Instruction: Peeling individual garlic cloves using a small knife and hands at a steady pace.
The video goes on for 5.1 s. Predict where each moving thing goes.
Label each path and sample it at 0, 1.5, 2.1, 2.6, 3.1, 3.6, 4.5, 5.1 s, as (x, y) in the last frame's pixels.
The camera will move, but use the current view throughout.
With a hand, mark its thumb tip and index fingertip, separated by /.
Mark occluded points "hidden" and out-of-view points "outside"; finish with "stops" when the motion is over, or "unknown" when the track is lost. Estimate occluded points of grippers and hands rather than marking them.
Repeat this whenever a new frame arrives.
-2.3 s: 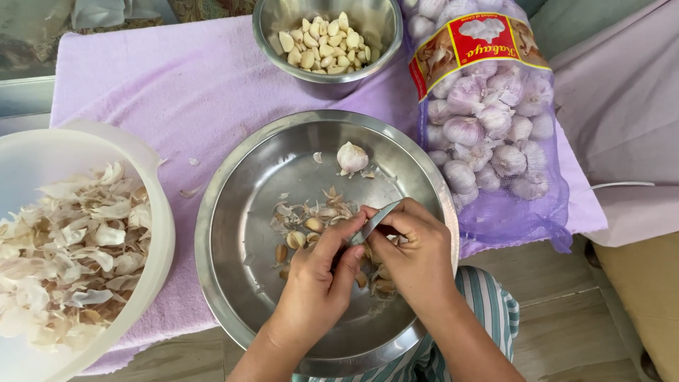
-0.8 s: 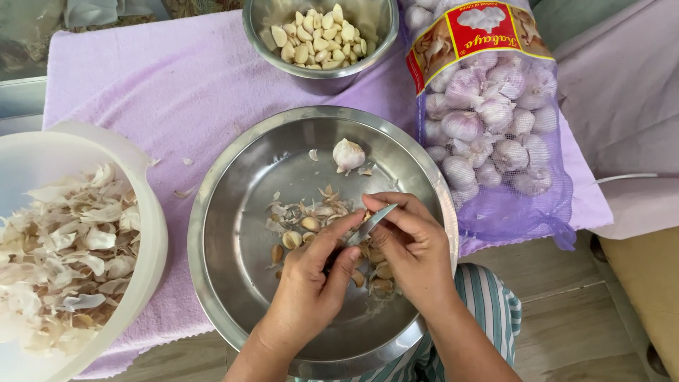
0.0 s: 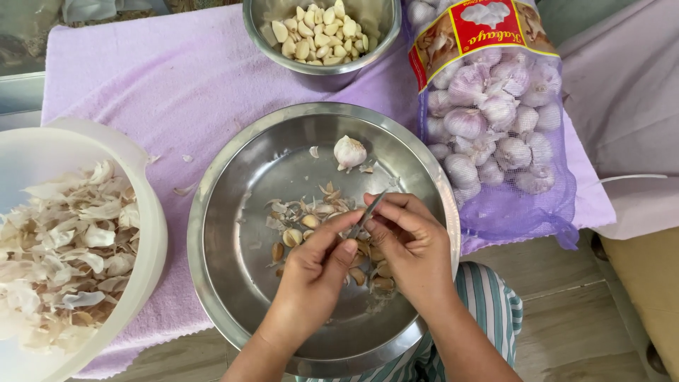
small knife with teal handle: (352, 233) (326, 234) (328, 247) (332, 244) (335, 243) (333, 243) stops
garlic clove: hidden (355, 228) (359, 240) (363, 237) (363, 238) (360, 244) (365, 236) (359, 236)
left hand: (353, 245)/(362, 214) (352, 241)/(347, 228) (352, 243)/(353, 240) (356, 248)/(356, 236) (356, 249)/(362, 242) (355, 253)/(357, 244) (348, 247)/(339, 243) (350, 244)/(352, 240)
right hand: (369, 223)/(368, 195) (361, 235)/(352, 218) (366, 243)/(357, 224) (363, 249)/(360, 226) (365, 250)/(359, 226) (370, 247)/(366, 236) (367, 241)/(364, 228) (359, 247)/(358, 221)

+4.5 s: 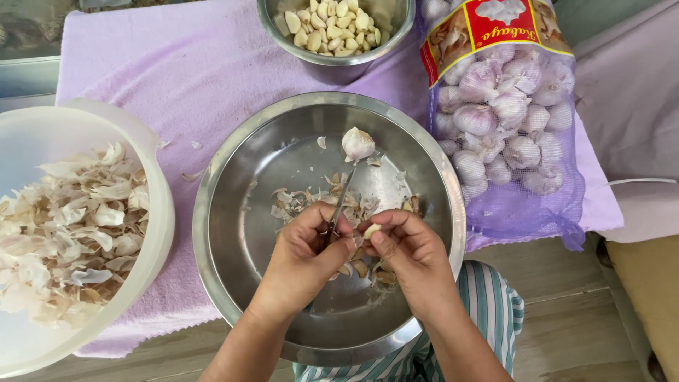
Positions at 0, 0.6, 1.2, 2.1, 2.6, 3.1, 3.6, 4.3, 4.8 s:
left hand: (354, 241)/(346, 235) (357, 237)/(359, 233) (349, 236)/(347, 245) (340, 236)/(342, 250) (357, 240)/(360, 239) (355, 242)/(355, 244) (356, 239)/(360, 236) (355, 239)/(356, 234) (345, 232)/(335, 246)
right hand: (374, 236)/(371, 223) (366, 241)/(366, 215) (364, 243)/(359, 227) (380, 235)/(378, 219) (365, 249)/(372, 218) (373, 251)/(393, 195) (368, 251)/(395, 192) (366, 245)/(369, 224) (363, 247)/(364, 225)

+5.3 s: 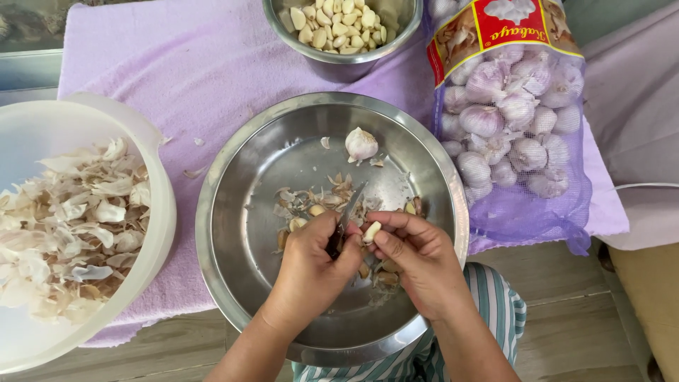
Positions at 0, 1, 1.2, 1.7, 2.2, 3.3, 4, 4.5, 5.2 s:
small knife with teal handle: (338, 233) (317, 227) (317, 223) (338, 235) (343, 237) (331, 230) (342, 235) (345, 236) (348, 234)
garlic clove: (371, 231) (387, 226) (396, 218) (376, 230) (373, 233) (376, 229) (371, 232) stops
left hand: (355, 239)/(353, 242) (341, 224)/(335, 233) (337, 223)/(334, 231) (365, 237)/(354, 231) (363, 241)/(360, 238) (343, 233)/(339, 230) (357, 235)/(353, 238) (357, 239)/(356, 235) (351, 238)/(348, 239)
right hand: (377, 235)/(371, 217) (393, 231)/(387, 211) (402, 225)/(399, 206) (373, 240)/(375, 217) (374, 242)/(379, 213) (377, 237)/(373, 219) (372, 239)/(369, 220) (375, 239)/(375, 221) (376, 239)/(374, 225)

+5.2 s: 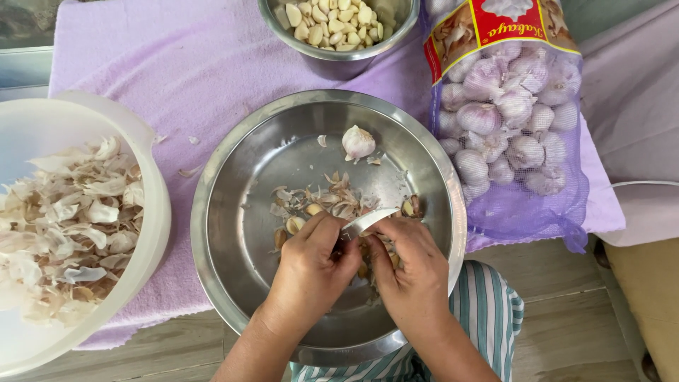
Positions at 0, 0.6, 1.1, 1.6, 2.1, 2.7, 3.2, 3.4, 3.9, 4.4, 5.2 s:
small knife with teal handle: (345, 233) (329, 226) (317, 230) (315, 231) (325, 232) (329, 231) (336, 231) stops
garlic clove: (366, 232) (382, 224) (409, 211) (393, 213) (367, 223) (361, 227) stops
left hand: (348, 237)/(345, 238) (346, 235)/(347, 233) (340, 226)/(341, 231) (343, 218)/(344, 224) (359, 232)/(357, 230) (351, 235)/(349, 232) (349, 232)/(337, 246) (349, 233)/(335, 244) (354, 237)/(355, 233) (350, 233)/(336, 249) (350, 234)/(339, 247)
right hand: (373, 238)/(370, 224) (384, 229)/(382, 217) (416, 215)/(409, 194) (402, 220)/(394, 198) (369, 232)/(365, 209) (360, 235)/(360, 222) (359, 238)/(359, 227) (358, 238)/(358, 229) (364, 237)/(366, 227) (362, 238)/(362, 229) (361, 239)/(359, 228)

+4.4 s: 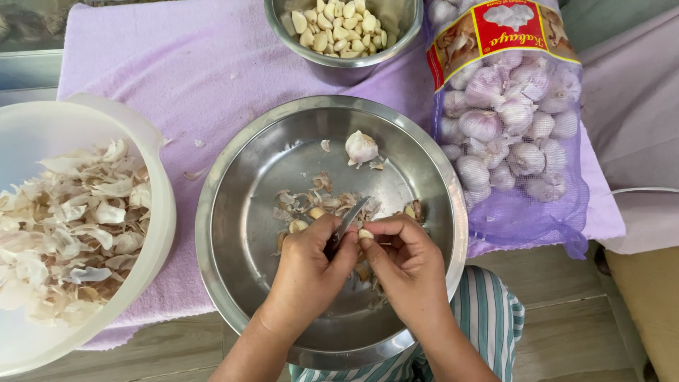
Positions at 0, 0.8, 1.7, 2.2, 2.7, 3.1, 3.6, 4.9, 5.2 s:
small knife with teal handle: (337, 236) (338, 237) (340, 238) (341, 240) (341, 239) (330, 239) (338, 243) (359, 239) (366, 241)
garlic clove: (365, 233) (365, 234) (371, 231) (368, 235) (366, 236) (370, 234) (367, 235) (383, 218) (387, 219)
left hand: (353, 235)/(339, 252) (353, 237)/(342, 249) (360, 240)/(360, 232) (357, 241)/(348, 250) (354, 243)/(349, 242) (351, 234)/(353, 228) (356, 243)/(356, 238) (376, 247)/(372, 194) (379, 251)/(385, 204)
right hand: (364, 241)/(364, 232) (364, 241)/(362, 230) (367, 241)/(370, 228) (367, 240)/(368, 231) (364, 245)/(364, 234) (373, 240)/(370, 229) (373, 240)/(370, 228) (388, 232)/(385, 208) (389, 231)/(389, 210)

